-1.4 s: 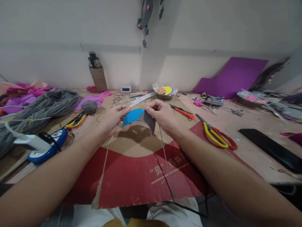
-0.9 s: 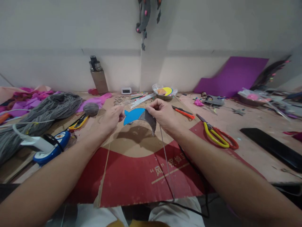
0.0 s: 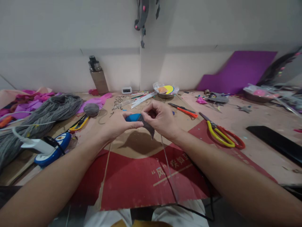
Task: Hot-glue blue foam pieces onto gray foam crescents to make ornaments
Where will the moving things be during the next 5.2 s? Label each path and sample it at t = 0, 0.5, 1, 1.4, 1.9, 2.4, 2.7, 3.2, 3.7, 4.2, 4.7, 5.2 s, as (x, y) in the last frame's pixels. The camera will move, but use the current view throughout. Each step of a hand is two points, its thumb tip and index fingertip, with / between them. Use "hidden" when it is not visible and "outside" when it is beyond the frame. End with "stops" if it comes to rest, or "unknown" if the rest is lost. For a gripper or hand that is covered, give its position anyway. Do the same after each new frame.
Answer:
blue foam crescent partly wrapped in gray yarn: (141, 119) (141, 118) (140, 118) (141, 119) (138, 113) (136, 116) (138, 116) (143, 113) (140, 120) (139, 118) (141, 117) (147, 107)
gray yarn strand: (165, 151) (162, 151) (162, 149) (161, 149) (158, 150) (159, 152) (159, 152) (164, 151) (160, 153) (161, 154) (162, 154) (166, 150)
left hand: (143, 124)/(139, 122) (142, 124)/(138, 121) (141, 122)/(138, 121) (142, 122)/(141, 120) (140, 117)/(137, 116) (141, 119)/(140, 118) (142, 120)/(141, 119) (143, 119)/(140, 109) (141, 122)/(138, 115) (129, 103)/(138, 114) (122, 103)/(118, 114) (126, 105)/(124, 115)
right hand: (143, 113)/(146, 115) (141, 110)/(146, 114) (141, 110)/(147, 114) (141, 113)/(145, 114) (142, 109)/(142, 112) (138, 112)/(141, 113) (139, 112)/(142, 116) (147, 105)/(149, 109) (139, 114)/(143, 117) (142, 111)/(146, 115) (143, 109)/(146, 113) (151, 101)/(153, 106)

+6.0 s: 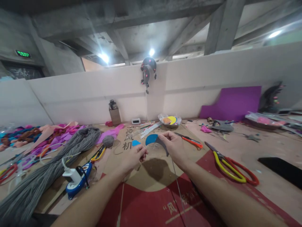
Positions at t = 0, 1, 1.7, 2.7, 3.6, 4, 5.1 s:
blue foam crescent partly wrapped in gray yarn: (157, 139) (149, 147) (145, 144) (150, 143) (149, 143) (147, 143) (139, 138)
gray yarn strand: (174, 170) (175, 186) (175, 185) (176, 186) (177, 187) (177, 188) (154, 191)
left hand: (148, 147)/(146, 154) (146, 142)/(144, 149) (144, 142)/(140, 147) (148, 142)/(149, 150) (149, 145)/(146, 144) (146, 143)/(144, 144) (136, 140)/(135, 140)
right hand: (159, 134)/(160, 139) (154, 155)/(151, 154) (152, 151)/(150, 150) (153, 145)/(155, 147) (152, 146)/(154, 148) (152, 147)/(153, 147) (173, 149)/(179, 150)

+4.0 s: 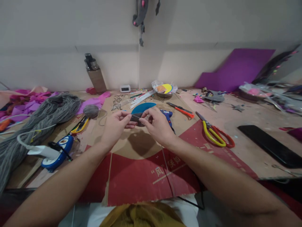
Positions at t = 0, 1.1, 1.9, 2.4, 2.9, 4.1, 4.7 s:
blue foam crescent partly wrapped in gray yarn: (135, 114) (125, 109) (124, 110) stops
blue hot glue gun: (166, 115) (162, 115) (157, 103) (143, 113) (141, 114) (143, 113) (146, 113)
gray yarn strand: (165, 158) (141, 159) (140, 158) (142, 160) stops
left hand: (133, 114)/(132, 115) (122, 111)/(121, 111) (120, 112)/(120, 115) (123, 113)/(123, 114) stops
right hand: (141, 119)/(143, 119) (162, 120)/(168, 120) (154, 115)/(153, 111) (145, 123)/(142, 118) (144, 124)/(140, 118) (145, 123)/(142, 115) (147, 123)/(145, 117)

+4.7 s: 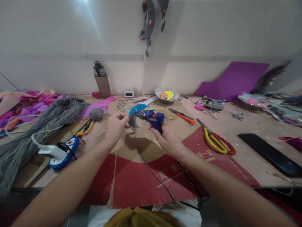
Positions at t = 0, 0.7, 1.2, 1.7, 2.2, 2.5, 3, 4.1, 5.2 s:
blue hot glue gun: (153, 117) (156, 116) (157, 117) (158, 116) (157, 116) (154, 119) (154, 118) hidden (176, 133)
gray yarn strand: (148, 165) (146, 163) (146, 163) (146, 163) (147, 163) (148, 165) (148, 165) (147, 164) (152, 170)

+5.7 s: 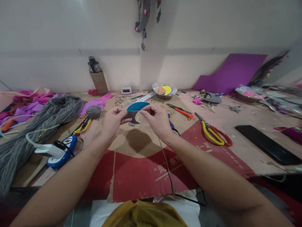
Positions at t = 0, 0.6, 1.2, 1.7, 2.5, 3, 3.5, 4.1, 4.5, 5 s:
blue foam crescent partly wrapped in gray yarn: (133, 111) (136, 111) (134, 111) (136, 112) (136, 113) (140, 109) (143, 109) (134, 119) (137, 111) (137, 111)
gray yarn strand: (163, 151) (161, 151) (161, 151) (158, 152) (158, 153) (159, 152) (166, 151) (165, 157) stops
left hand: (129, 111)/(125, 113) (131, 113)/(128, 112) (129, 111)/(127, 113) (130, 114)/(129, 113) (137, 115)/(137, 113) (124, 106)/(124, 112) (129, 105)/(135, 119) (128, 105)/(137, 117) (138, 119)/(136, 116) (138, 120)/(138, 113)
right hand: (142, 111)/(142, 113) (145, 108)/(147, 113) (142, 110)/(144, 114) (141, 110)/(148, 113) (140, 112)/(146, 115) (146, 107)/(154, 111) (148, 109)/(148, 112) (138, 125)/(137, 123) (140, 120)/(139, 120) (140, 118)/(139, 118)

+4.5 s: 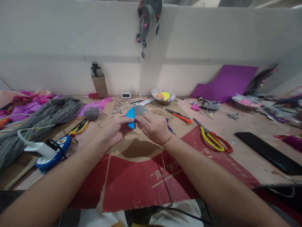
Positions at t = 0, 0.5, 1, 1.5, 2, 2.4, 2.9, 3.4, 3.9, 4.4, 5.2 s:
blue foam crescent partly wrapped in gray yarn: (134, 112) (135, 112) (136, 116) (135, 116) (136, 117) (135, 118) (134, 118) (133, 120) (133, 119) (134, 121) (125, 113)
gray yarn strand: (163, 161) (162, 162) (162, 159) (163, 156) (164, 157) (163, 157) (149, 157) (151, 159) (150, 159) (152, 160) (143, 157)
left hand: (135, 120)/(133, 117) (136, 121)/(136, 114) (136, 122)/(137, 118) (133, 121)/(131, 117) (133, 122)/(131, 118) (134, 125)/(133, 122) (134, 124)/(131, 122) (133, 127)/(131, 125) (133, 126)/(131, 122) (133, 128)/(131, 125) (123, 115)/(120, 116)
right hand: (137, 121)/(137, 121) (138, 119)/(137, 120) (136, 120)/(141, 121) (139, 113)/(141, 117) (136, 121)/(135, 112) (136, 121)/(141, 125) (138, 117)/(135, 113) (137, 123)/(135, 125) (136, 120)/(134, 122) (138, 123)/(136, 125) (160, 95)/(162, 105)

